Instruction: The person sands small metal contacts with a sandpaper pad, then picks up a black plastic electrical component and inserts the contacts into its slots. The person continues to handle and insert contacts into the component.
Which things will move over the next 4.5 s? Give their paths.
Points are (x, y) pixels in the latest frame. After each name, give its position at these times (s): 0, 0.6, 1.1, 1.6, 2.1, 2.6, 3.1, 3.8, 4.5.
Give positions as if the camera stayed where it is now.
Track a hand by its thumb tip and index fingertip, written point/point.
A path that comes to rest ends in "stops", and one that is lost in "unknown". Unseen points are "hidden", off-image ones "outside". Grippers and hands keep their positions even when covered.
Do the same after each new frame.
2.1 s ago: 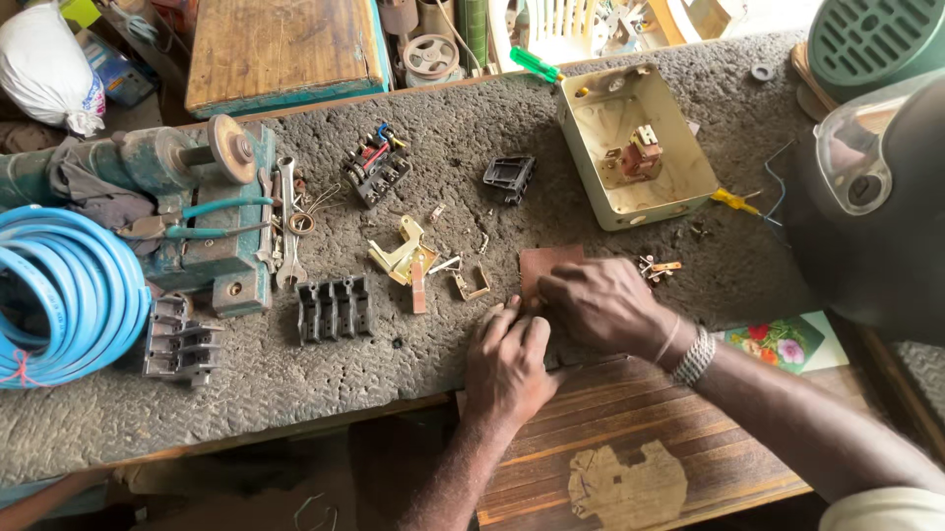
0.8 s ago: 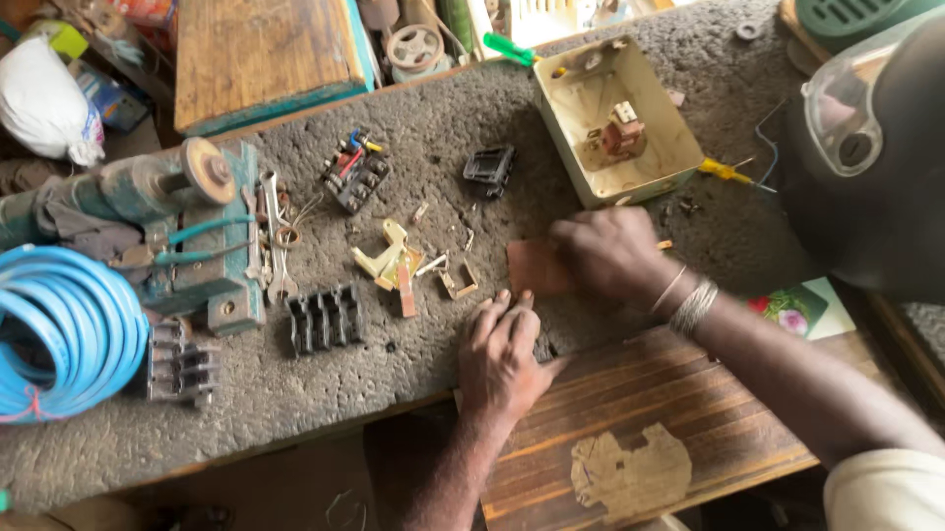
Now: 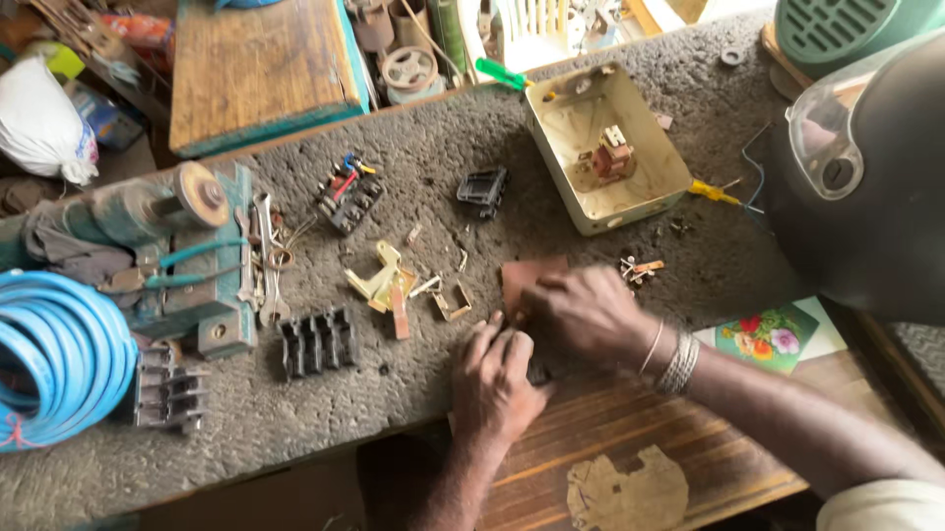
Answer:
small metal contact: hidden hidden hidden (618, 306) (633, 284) (646, 265) hidden hidden hidden
small metal contact: (413, 233) (413, 233) (413, 233) (413, 233) (413, 233) (413, 233) (414, 233) (570, 255) hidden
right hand: (573, 297)/(537, 275) (557, 304)/(537, 272) (534, 302)/(547, 297) (632, 277)/(628, 320) (618, 284)/(616, 266) (628, 271)/(639, 254) (433, 236)/(408, 230) (577, 270)/(578, 257) (562, 301)/(553, 290)

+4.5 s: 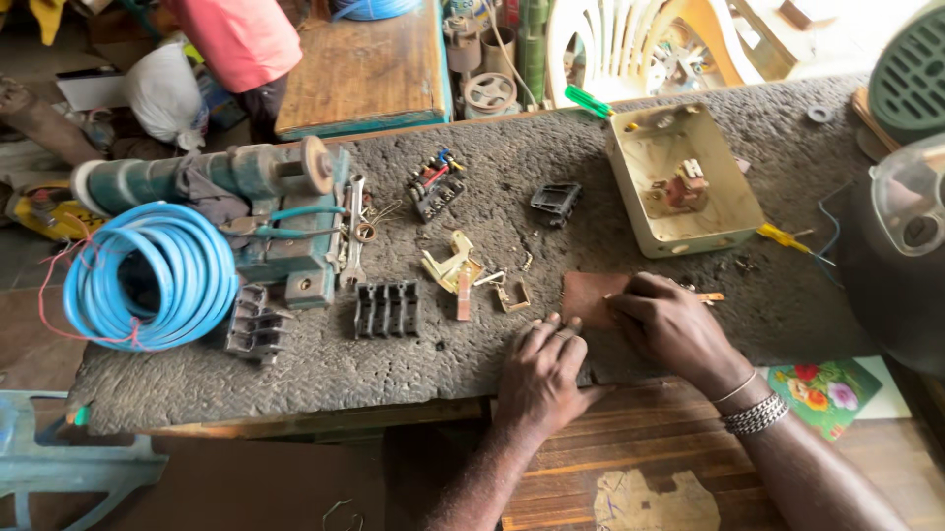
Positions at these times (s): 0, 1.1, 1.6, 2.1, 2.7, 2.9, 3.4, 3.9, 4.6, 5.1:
left hand: (611, 393)/(577, 341) (608, 390)/(575, 344) (603, 386)/(573, 343) (596, 387)/(575, 352) (601, 383)/(573, 353) (614, 390)/(577, 357) (616, 387)/(581, 349) (614, 398)/(582, 356) stops
right hand: (617, 316)/(609, 304) (612, 329)/(597, 309) (611, 326)/(592, 307) (601, 324)/(592, 313) (599, 331)/(588, 320) (602, 320)/(592, 308) (610, 333)/(592, 306) (593, 320)/(585, 299) (610, 324)/(598, 307) (612, 330)/(599, 301)

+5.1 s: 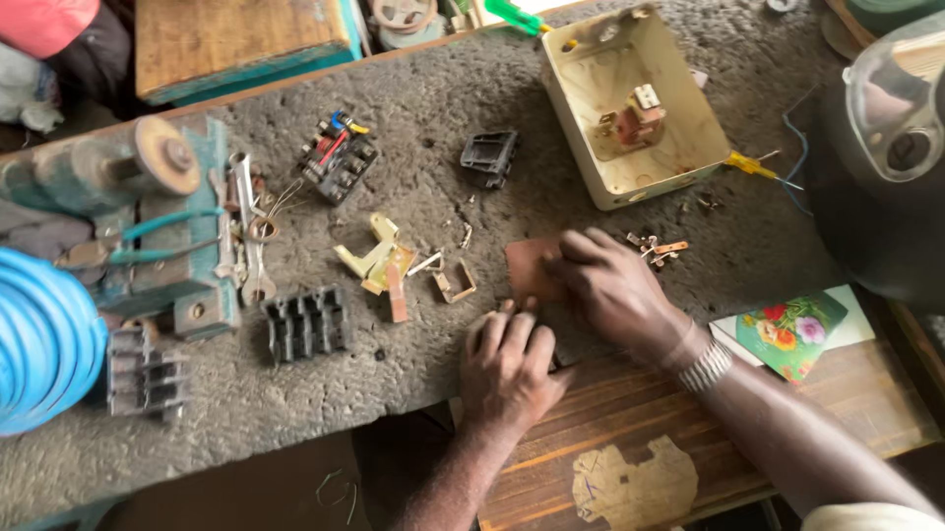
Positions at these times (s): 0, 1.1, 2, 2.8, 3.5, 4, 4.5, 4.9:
small metal contact: hidden hidden hidden (634, 280) (669, 257) hidden hidden hidden
small metal contact: (437, 263) (437, 263) (437, 263) (437, 263) (437, 263) (437, 263) (501, 283) (562, 301)
left hand: (581, 368)/(543, 333) (578, 359)/(535, 339) (575, 358)/(532, 328) (581, 369)/(522, 341) (590, 364)/(538, 337) (529, 311)/(501, 288) (422, 252)/(427, 256) (561, 310)/(553, 306)
right hand: (570, 297)/(552, 266) (563, 295)/(551, 259) (577, 303)/(570, 286) (663, 275)/(635, 289) (663, 263)/(663, 253) (586, 308)/(583, 299) (567, 312)/(565, 303) (576, 320)/(570, 291)

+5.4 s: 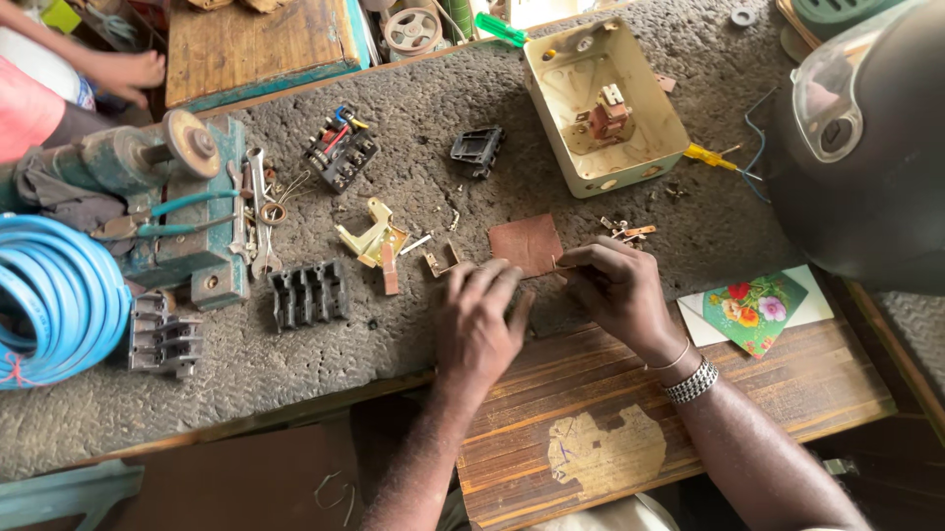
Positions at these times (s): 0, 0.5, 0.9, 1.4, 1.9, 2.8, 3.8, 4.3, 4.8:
small metal contact: (557, 263) (536, 253) (535, 254) hidden hidden hidden hidden hidden hidden
left hand: (531, 293)/(512, 270) (532, 300)/(517, 273) (533, 298)/(519, 273) (530, 299)/(516, 274) (531, 297)/(516, 275) (554, 350)/(521, 291) (560, 348)/(520, 295) (560, 345)/(520, 291) (557, 341)/(518, 299)
right hand: (568, 277)/(563, 264) (544, 261)/(548, 255) (543, 266)/(559, 259) (540, 257)/(549, 253) (547, 260)/(546, 250) (544, 256)/(553, 247) (536, 279)/(536, 254) (556, 256)/(526, 242) (567, 263)/(531, 245)

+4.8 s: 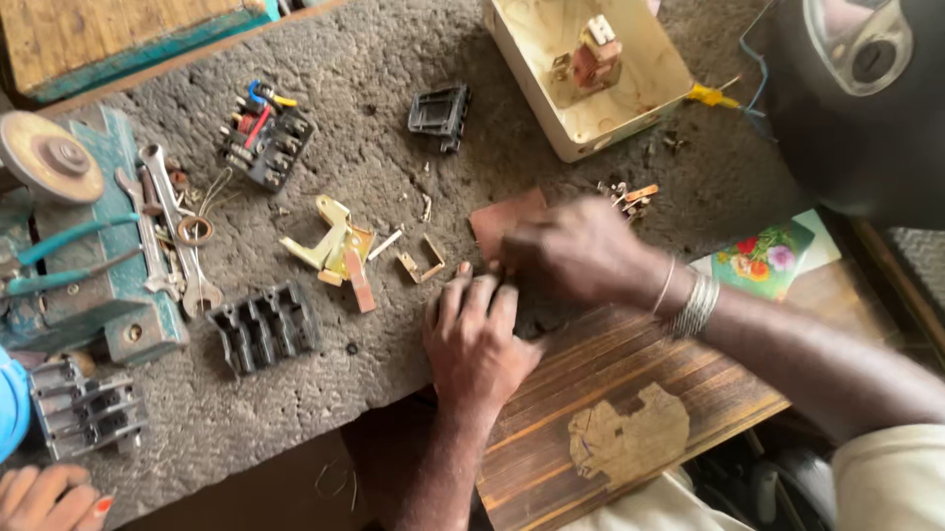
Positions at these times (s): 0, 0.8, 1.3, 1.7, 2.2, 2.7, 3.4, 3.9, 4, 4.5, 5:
left hand: (557, 323)/(510, 284) (561, 330)/(506, 277) (556, 328)/(510, 278) (558, 327)/(504, 286) (545, 318)/(506, 276) (544, 317)/(508, 270) (560, 324)/(505, 269) (537, 317)/(507, 275) (542, 321)/(502, 273) (547, 314)/(498, 288) (540, 306)/(503, 302)
right hand: (556, 233)/(513, 217) (530, 244)/(528, 223) (526, 231)/(533, 216) (532, 251)/(539, 235) (514, 266)/(539, 260) (612, 221)/(608, 269) (534, 211)/(545, 201) (517, 240)/(530, 235) (525, 238)/(530, 226) stops

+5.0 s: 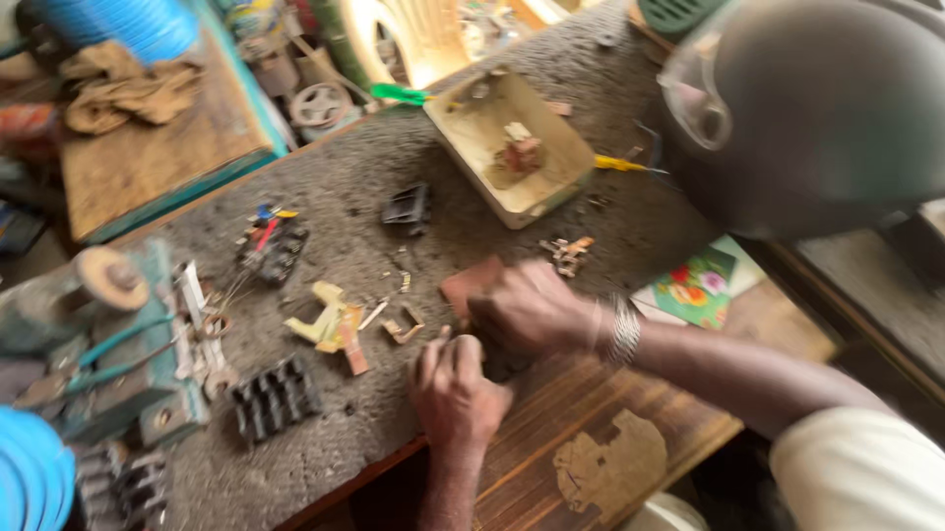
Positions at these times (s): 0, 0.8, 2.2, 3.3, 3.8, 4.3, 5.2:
small metal contact: (393, 327) (393, 327) (393, 327) (393, 327) (393, 327) (395, 329) (484, 300)
left hand: (516, 358)/(479, 356) (525, 361)/(480, 346) (535, 368)/(478, 369) (531, 369)/(482, 359) (532, 365)/(485, 330) (525, 376)/(490, 337) (532, 372)/(482, 337)
right hand: (497, 304)/(505, 293) (480, 299)/(497, 292) (567, 234)/(585, 236) (580, 210)/(605, 225) (419, 288)/(412, 281) (408, 334)/(402, 320) (503, 278)/(499, 291)

